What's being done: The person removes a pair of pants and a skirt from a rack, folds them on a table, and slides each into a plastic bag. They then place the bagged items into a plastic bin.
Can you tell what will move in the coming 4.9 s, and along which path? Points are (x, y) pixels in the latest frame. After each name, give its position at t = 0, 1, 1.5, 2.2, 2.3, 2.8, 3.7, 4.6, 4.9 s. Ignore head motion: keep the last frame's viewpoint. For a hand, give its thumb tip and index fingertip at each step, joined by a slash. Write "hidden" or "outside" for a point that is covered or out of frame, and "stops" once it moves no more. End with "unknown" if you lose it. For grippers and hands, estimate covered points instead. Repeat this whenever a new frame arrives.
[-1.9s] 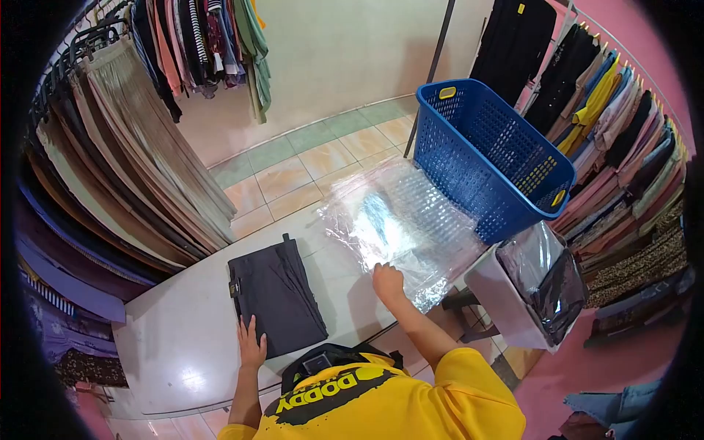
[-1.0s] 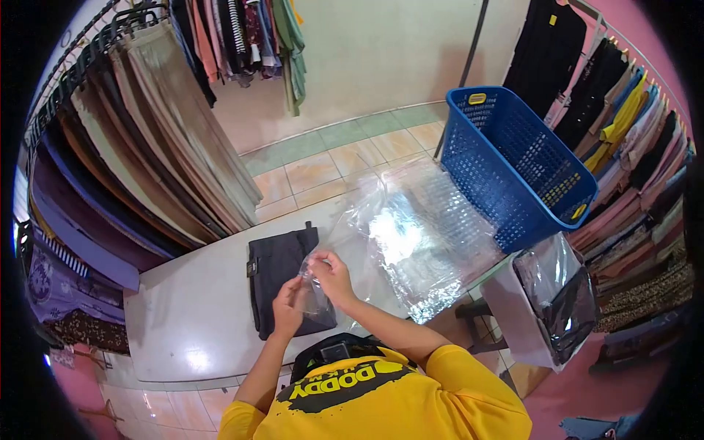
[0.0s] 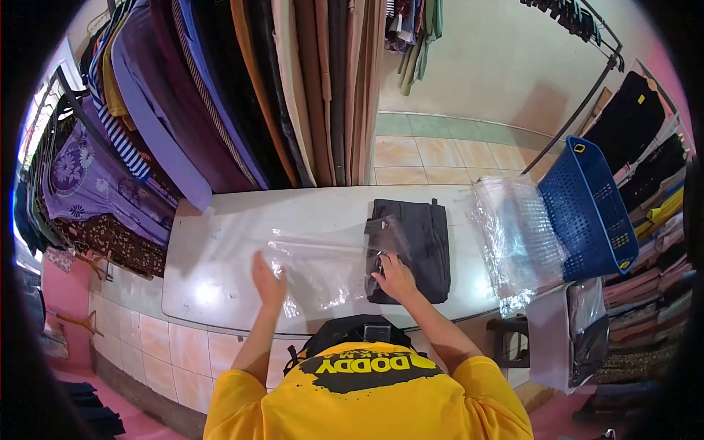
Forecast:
dark gray folded pants: (411, 250) (411, 250) (411, 250) (411, 250) (411, 250) (408, 251) (397, 257) (385, 253) (382, 258)
clear plastic bag: (332, 264) (271, 260) (272, 257) (286, 251) (287, 252) (285, 247) (301, 242) (308, 247) (311, 245)
left hand: (281, 267)/(257, 251) (274, 282)/(270, 260) (302, 272)/(304, 259) (324, 296)/(304, 265) (323, 295)/(304, 267) (326, 291)/(316, 266) (351, 280)/(346, 259) (359, 297)/(358, 286) (358, 296)/(357, 283)
right hand: (376, 274)/(383, 257) (334, 288)/(332, 270) (335, 290)/(330, 271) (337, 278)/(326, 264) (348, 271)/(336, 262) (395, 264)/(377, 251) (382, 230)/(389, 227) (380, 297)/(365, 276) (399, 235)/(401, 222)

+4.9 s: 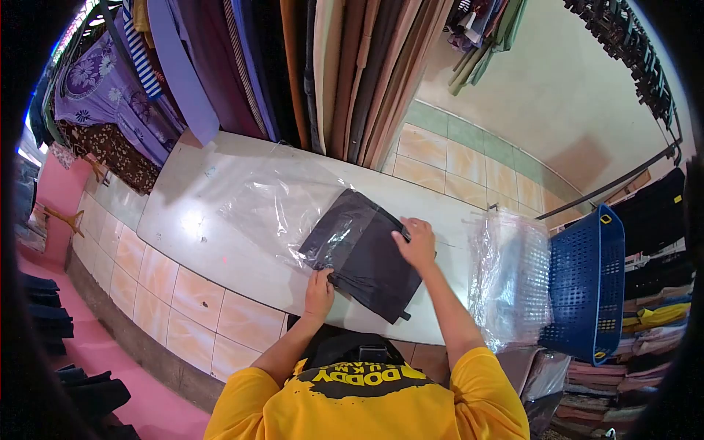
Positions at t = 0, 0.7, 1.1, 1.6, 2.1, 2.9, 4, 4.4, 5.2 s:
dark gray folded pants: (365, 253) (352, 266) (351, 268) (365, 265) (367, 265) (367, 267) (372, 220) (372, 236) (377, 248)
clear plastic bag: (297, 214) (321, 209) (331, 215) (359, 241) (362, 244) (362, 248) (371, 211) (369, 243) (374, 253)
left hand: (327, 284)/(330, 271) (298, 265)/(293, 257) (300, 272)/(296, 273) (318, 300)/(313, 295) (321, 294)/(317, 280) (334, 298)/(331, 299) (310, 220)/(312, 230) (316, 298)/(314, 295) (308, 301)/(307, 297)
right hand: (391, 238)/(398, 225) (388, 229)/(395, 228) (396, 244)/(400, 245) (415, 292)/(419, 286) (409, 310)/(412, 305) (384, 307)/(377, 309) (432, 231)/(430, 237) (417, 301)/(417, 300) (428, 309)/(432, 295)

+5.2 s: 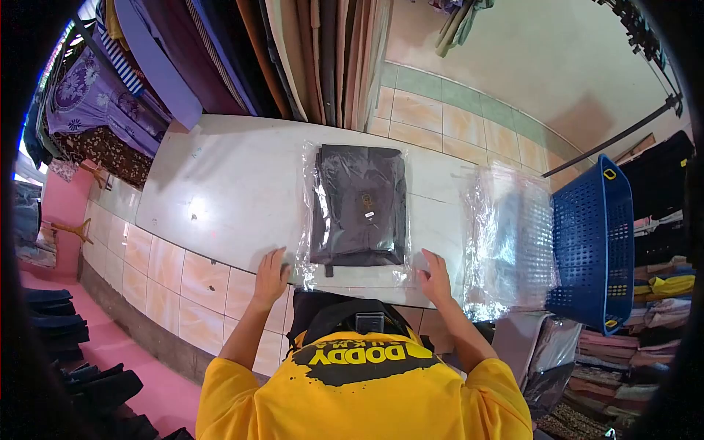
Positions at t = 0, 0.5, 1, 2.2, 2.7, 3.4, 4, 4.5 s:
dark gray folded pants: (359, 205) (359, 205) (359, 205) (360, 205) (361, 203) (373, 213) (368, 237) (378, 219)
clear plastic bag: (356, 212) (357, 212) (357, 210) (357, 205) (358, 202) (373, 213) (365, 238) (376, 222)
left hand: (292, 266)/(291, 262) (303, 278)/(314, 271) (302, 271)/(305, 267) (317, 273)/(315, 256) (317, 262)/(315, 250) (312, 141)/(306, 158) (332, 174)/(325, 186) (335, 172)/(322, 156)
right hand: (419, 270)/(422, 254) (409, 284)/(399, 274) (408, 279)/(402, 273) (398, 273)/(402, 255) (397, 257)/(401, 249) (435, 161)/(440, 174) (415, 183)/(417, 199) (386, 186)/(413, 164)

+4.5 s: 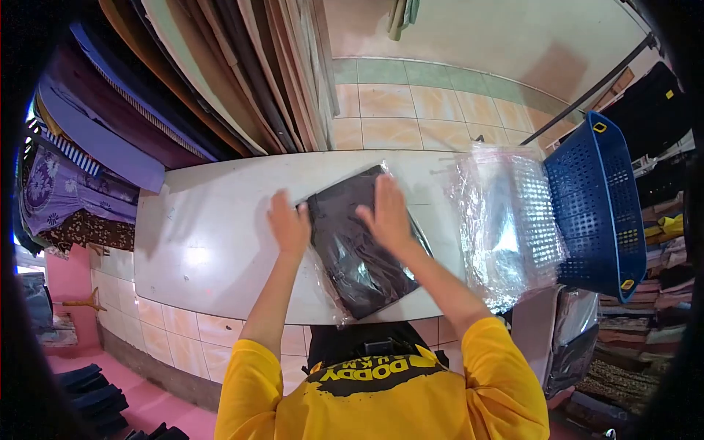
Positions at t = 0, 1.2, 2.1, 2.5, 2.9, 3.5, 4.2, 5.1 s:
dark gray folded pants: (361, 244) (373, 278) (426, 370) (535, 368) (590, 346) (578, 314) (589, 319) (582, 318)
clear plastic bag: (360, 245) (372, 278) (427, 370) (534, 367) (589, 345) (578, 314) (588, 319) (582, 318)
left hand: (305, 206)/(287, 192) (327, 273)/(323, 267) (385, 372)/(384, 357) (522, 367)/(519, 354) (582, 344)/(576, 338) (572, 321)/(562, 316) (588, 323)/(588, 308) (572, 355)/(578, 333)
right hand: (360, 210)/(383, 178) (423, 300)/(434, 291) (460, 377)/(471, 367) (549, 377)/(555, 369) (608, 347)/(608, 343) (599, 301)/(599, 297) (597, 312)/(608, 298) (589, 327)/(601, 318)

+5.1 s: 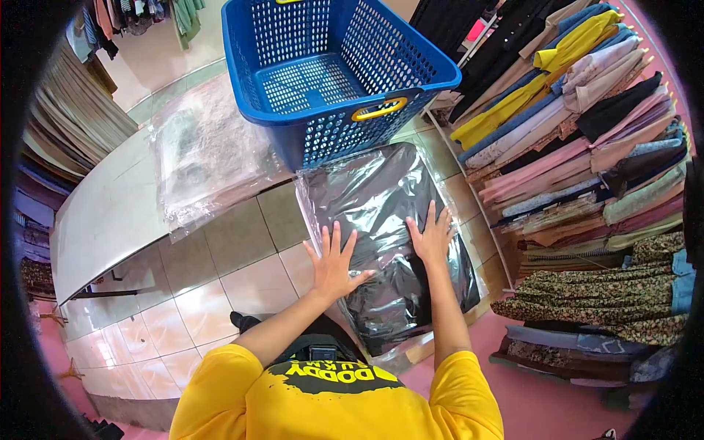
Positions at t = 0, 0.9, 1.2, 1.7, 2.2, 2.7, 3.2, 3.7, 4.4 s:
beige pleated skirt: (84, 110) (84, 110) (84, 110) (84, 110) (84, 110) (84, 110) (84, 110) (84, 110) (87, 56)
left hand: (372, 271)/(353, 229) (208, 321)/(206, 313) (186, 362)/(187, 363) (137, 330)/(135, 325) (103, 275)/(95, 267) (92, 252)/(84, 246) (80, 239)/(75, 228) stops
right hand: (409, 219)/(437, 200) (300, 307)/(295, 302) (292, 318)/(290, 309) (183, 282)/(178, 273) (144, 237)/(141, 218) (122, 207)/(126, 187) (58, 102)/(61, 96) unknown

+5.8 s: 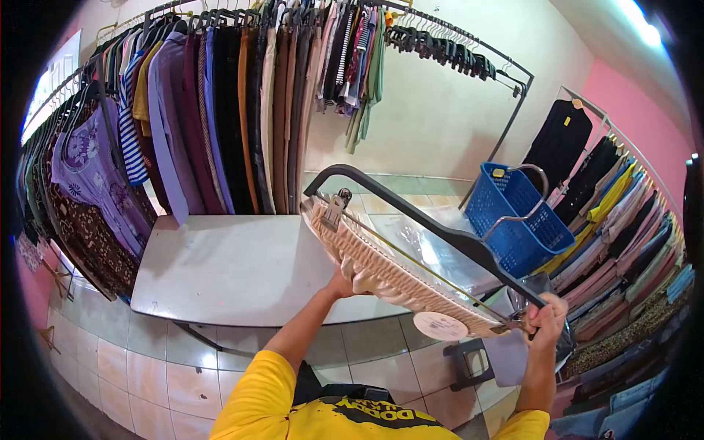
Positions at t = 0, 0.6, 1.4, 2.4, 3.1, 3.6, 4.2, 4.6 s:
beige pleated skirt: (396, 280) (373, 354) (352, 294) (315, 274) (315, 264) (319, 237) stops
black clip hanger: (440, 231) (426, 282) (359, 229) (316, 246) (317, 253) (317, 232) (363, 113) (389, 23)
left hand: (367, 297)/(369, 266) (332, 401)/(336, 386) (276, 270)/(281, 267) (278, 253)/(270, 239) (278, 261)/(273, 257) (278, 234)/(274, 228) (287, 279)/(283, 261) (284, 279)/(282, 261)
right hand: (549, 306)/(530, 317) (527, 312)/(516, 321) (437, 229)/(437, 228) (357, 235)/(356, 236) (353, 256)/(354, 255) (354, 239)/(354, 234) (391, 106)/(391, 103) (399, 29)/(402, 24)

